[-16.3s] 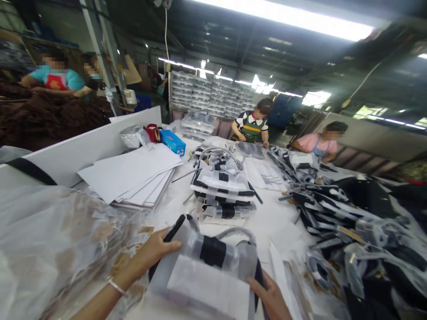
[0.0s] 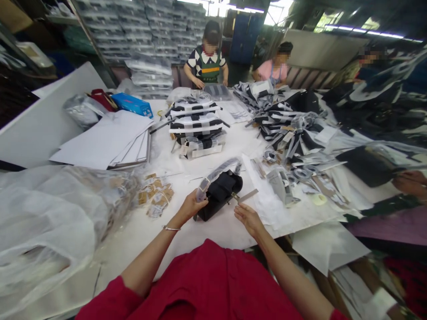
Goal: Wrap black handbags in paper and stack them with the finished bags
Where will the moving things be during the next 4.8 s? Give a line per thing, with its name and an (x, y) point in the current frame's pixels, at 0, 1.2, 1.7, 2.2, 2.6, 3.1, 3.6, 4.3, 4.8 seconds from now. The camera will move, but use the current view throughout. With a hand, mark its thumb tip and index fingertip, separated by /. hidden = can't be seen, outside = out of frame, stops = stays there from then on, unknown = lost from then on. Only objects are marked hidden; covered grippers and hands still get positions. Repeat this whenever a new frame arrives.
black handbag with gold clasp: (219, 194) (213, 195) (220, 192) (217, 189) (219, 190) (220, 194) (215, 189) (209, 183) (226, 194)
left hand: (207, 202)/(207, 194) (209, 199)/(206, 195) (214, 197)/(219, 194) (208, 193)/(213, 190) (208, 192)/(213, 179) (198, 175)/(187, 174) unknown
right hand: (237, 207)/(239, 204) (228, 205)/(226, 204) (229, 190)/(232, 185) (211, 177)/(211, 174) (215, 177)/(215, 171) (218, 188)/(215, 178) (230, 193)/(224, 184) (216, 205)/(213, 189) (238, 198)/(235, 198)

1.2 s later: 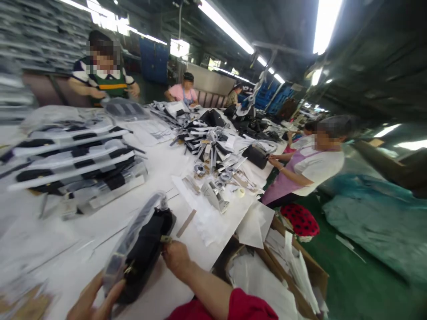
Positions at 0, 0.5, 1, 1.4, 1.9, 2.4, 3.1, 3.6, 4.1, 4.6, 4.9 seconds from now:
black handbag with gold clasp: (143, 252) (141, 249) (131, 248) (137, 246) (147, 244) (139, 241) (128, 237) (157, 240) (148, 245) (146, 250) (145, 247)
left hand: (121, 280)/(120, 270) (126, 275)/(136, 262) (117, 272)/(128, 258) (121, 264)/(128, 239) (101, 244)/(82, 248) unknown
right hand: (167, 253)/(163, 253) (156, 241)/(162, 229) (119, 242)/(124, 231) (129, 235)/(131, 224) (146, 241)/(140, 228) (158, 243)/(147, 236) (148, 266)/(138, 245) (172, 242)/(171, 241) (166, 231)/(168, 233) (167, 246)/(169, 253) (161, 240)/(162, 244)

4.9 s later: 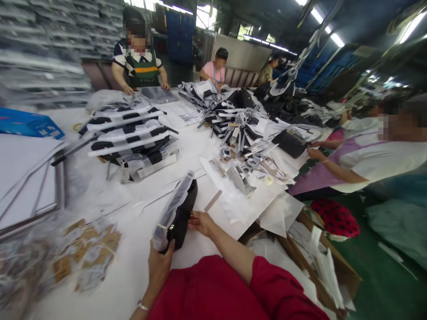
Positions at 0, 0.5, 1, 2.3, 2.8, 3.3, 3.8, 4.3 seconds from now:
black handbag with gold clasp: (179, 213) (184, 199) stops
small translucent paper sleeve: hidden hidden hidden hidden (247, 207) (225, 237) (214, 240) (202, 244)
left hand: (173, 236)/(165, 232) (185, 221)/(171, 215) (178, 246)/(164, 234) unknown
right hand: (191, 210)/(192, 213) (214, 215)/(214, 216) (221, 206)/(217, 205) (252, 202)/(251, 204) (248, 201)/(248, 202) (236, 217)/(234, 219) (271, 184)/(271, 179) (269, 179)/(269, 178)

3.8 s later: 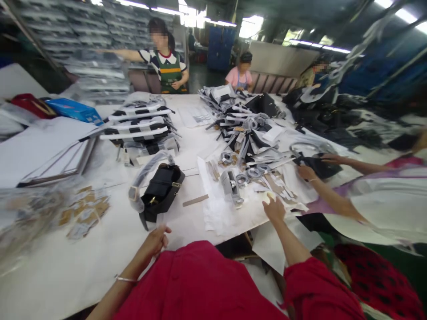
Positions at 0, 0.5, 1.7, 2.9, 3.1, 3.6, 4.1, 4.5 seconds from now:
black handbag with gold clasp: (161, 191) (161, 191) (161, 191) (148, 197) (149, 195) (149, 198) (162, 194) (151, 196)
small translucent paper sleeve: (168, 238) (154, 237) (149, 260) (112, 254) (114, 248) (114, 254) (103, 256) (98, 260)
small translucent paper sleeve: hidden hidden (177, 238) (127, 252) (146, 224) (129, 242) (149, 232) (127, 242)
right hand: (264, 202)/(268, 197) (266, 196)/(268, 195) (161, 234)/(166, 228) (109, 241)/(128, 239) (124, 231)/(144, 219) (112, 247)/(125, 249) (134, 238)/(148, 233) (109, 246)/(121, 244)

